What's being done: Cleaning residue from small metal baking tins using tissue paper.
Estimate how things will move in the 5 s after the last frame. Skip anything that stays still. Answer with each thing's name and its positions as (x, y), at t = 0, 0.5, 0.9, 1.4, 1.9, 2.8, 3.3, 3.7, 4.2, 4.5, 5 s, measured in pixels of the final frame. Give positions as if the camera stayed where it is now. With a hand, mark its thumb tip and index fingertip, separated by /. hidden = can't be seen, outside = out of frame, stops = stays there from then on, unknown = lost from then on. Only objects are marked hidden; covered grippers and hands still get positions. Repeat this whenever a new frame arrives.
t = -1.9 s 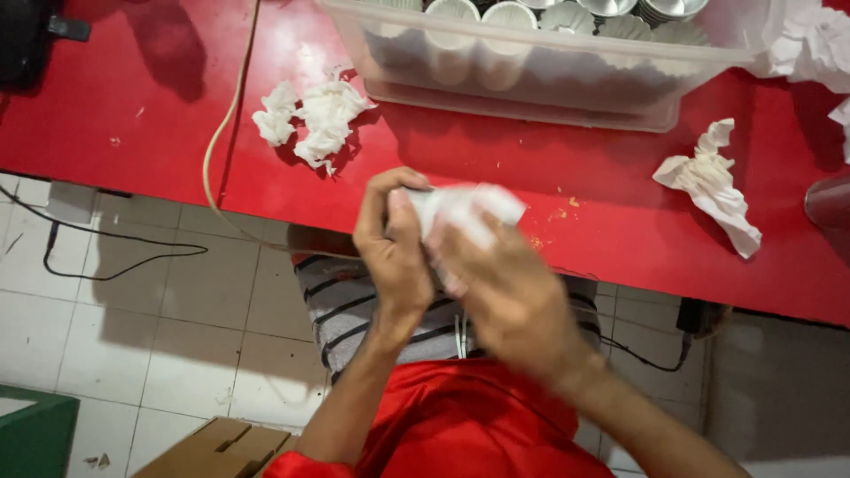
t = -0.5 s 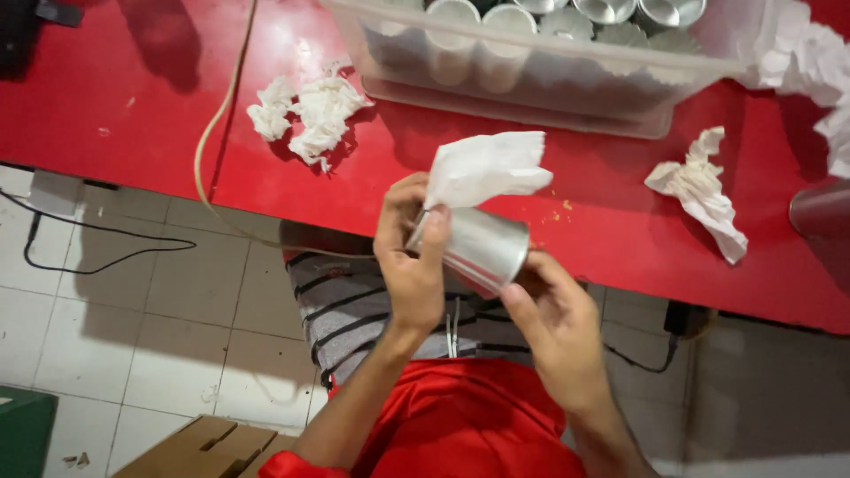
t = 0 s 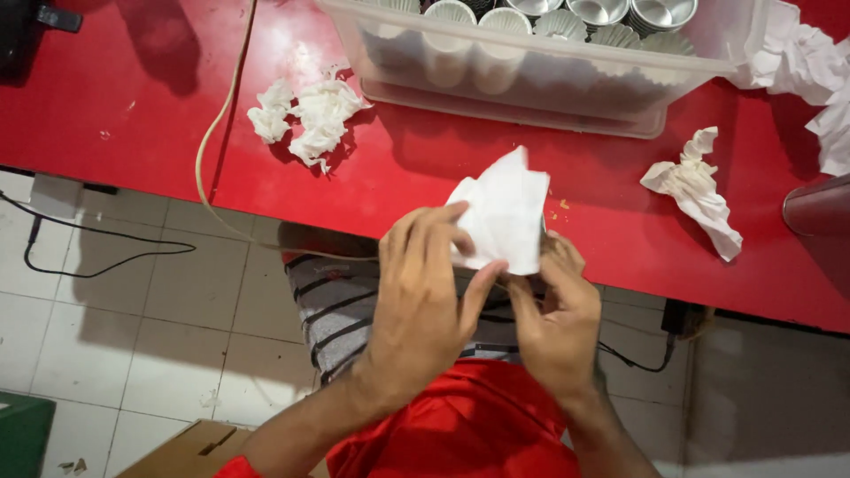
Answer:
tall aluminium baking cup: (511, 259) (510, 243) (537, 216) (571, 214) (536, 239) (479, 229) (490, 228) (506, 246) (543, 279) (531, 259) (551, 281)
white tissue sheet: (502, 215) (483, 214) (491, 205) (520, 213) (469, 200) (416, 180) (428, 179) (449, 201) (489, 243) (476, 249) (542, 254)
left hand: (510, 259)/(470, 254) (472, 237)/(482, 224) (469, 252)/(462, 184) (498, 262)/(492, 188) (487, 236)/(464, 183) (412, 199)/(451, 178) (426, 201)/(457, 180) (452, 220)/(488, 197) (491, 254)/(524, 222) (491, 264)/(501, 224) (545, 285)/(528, 215)
right hand: (502, 268)/(500, 265) (511, 266)/(512, 265) (556, 237)/(544, 221) (593, 244)/(580, 227) (544, 293)/(551, 268) (555, 442)/(549, 433) outside (568, 375)/(598, 315) (554, 323)/(544, 295) (554, 290)/(532, 259) (538, 302)/(535, 265)

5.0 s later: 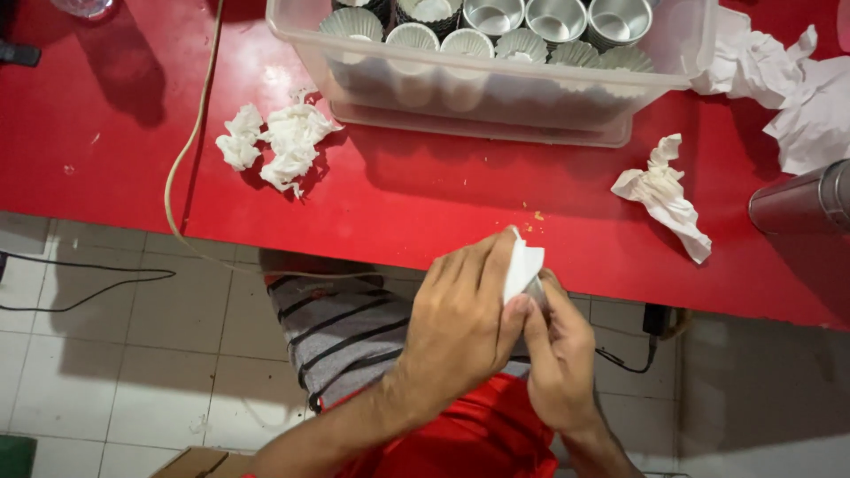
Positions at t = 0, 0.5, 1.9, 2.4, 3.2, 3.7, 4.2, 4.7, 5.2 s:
tall aluminium baking cup: (534, 292) (503, 283) (511, 284) (500, 295) (513, 317) (458, 285) (453, 285) (406, 250) (437, 247)
white tissue sheet: (522, 267) (495, 258) (463, 245) (432, 304) (458, 310) (380, 257) (509, 255) (471, 238) (475, 232)
left hand: (526, 298)/(506, 229) (478, 268)/(480, 277) (446, 270)/(499, 229) (449, 330)/(445, 245) (528, 424)/(501, 250) (478, 376)/(437, 220) (464, 376)/(441, 212) (429, 288)/(398, 196) (394, 279)/(413, 212)
right hand: (523, 312)/(519, 275) (499, 323)/(489, 321) (509, 332)/(529, 263) (585, 333)/(524, 240) (558, 321)/(523, 196) (522, 255)/(475, 218) (510, 276)/(489, 241) (448, 331)/(445, 291) (467, 298)/(477, 223)

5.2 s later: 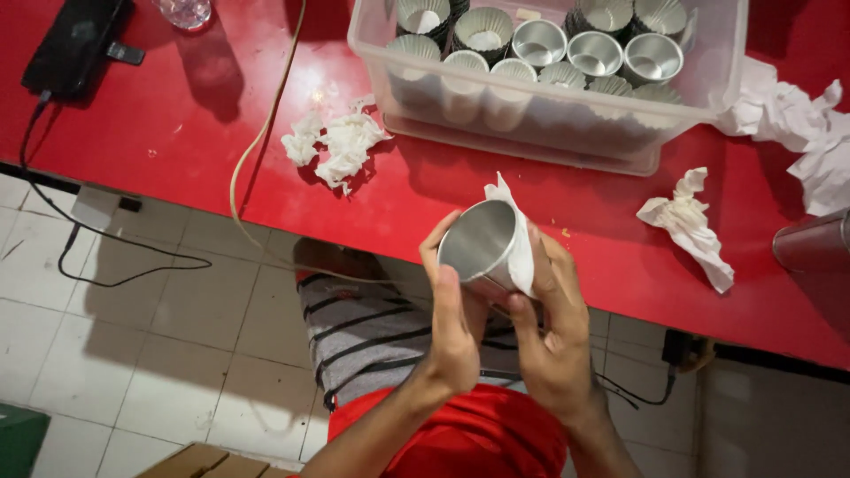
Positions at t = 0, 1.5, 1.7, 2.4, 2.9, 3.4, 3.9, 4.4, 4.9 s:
tall aluminium baking cup: (483, 248) (498, 260) (464, 247) (451, 254) (429, 268) (431, 263) (424, 256) (472, 275) (444, 272)
white tissue sheet: (518, 239) (545, 231) (503, 302) (462, 312) (459, 328) (447, 234) (625, 265) (519, 266) (550, 283)
left hand: (446, 269)/(463, 217) (436, 282)/(462, 207) (401, 277)/(434, 220) (395, 285)/(417, 216) (370, 294)/(376, 228) (369, 298)/(394, 223) (362, 255)/(418, 217) (406, 258)/(474, 225) (378, 273)/(438, 236)
right hand: (503, 298)/(521, 230) (563, 270)/(570, 234) (499, 343)/(501, 312) (504, 349)/(476, 304) (484, 338)/(455, 317) (479, 299)/(450, 288) (653, 287)/(667, 260) (517, 329)/(521, 290) (571, 315)/(579, 275)

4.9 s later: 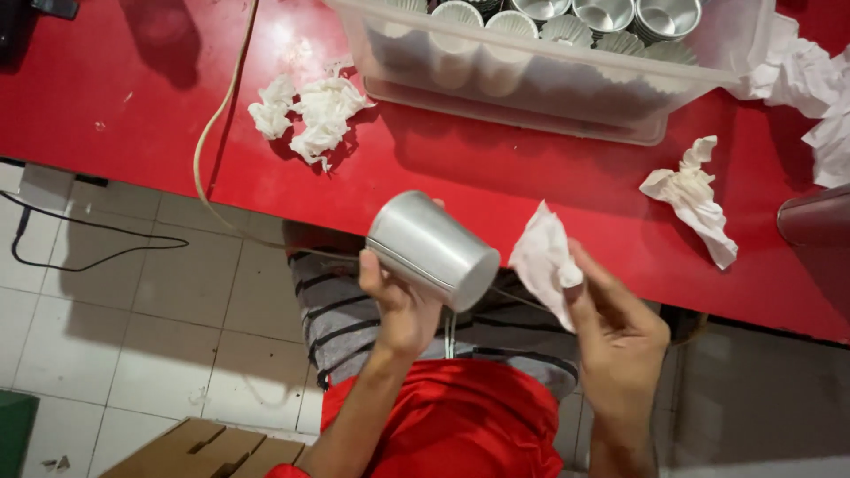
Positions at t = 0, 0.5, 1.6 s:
tall aluminium baking cup: (432, 251) (451, 280) (504, 282)
white tissue sheet: (546, 262) (521, 290) (535, 227)
left hand: (359, 255)/(424, 210) (398, 286)/(447, 245) (546, 321)/(473, 229)
right hand: (568, 296)/(578, 253) (487, 350)/(510, 308) (527, 321)/(539, 258)

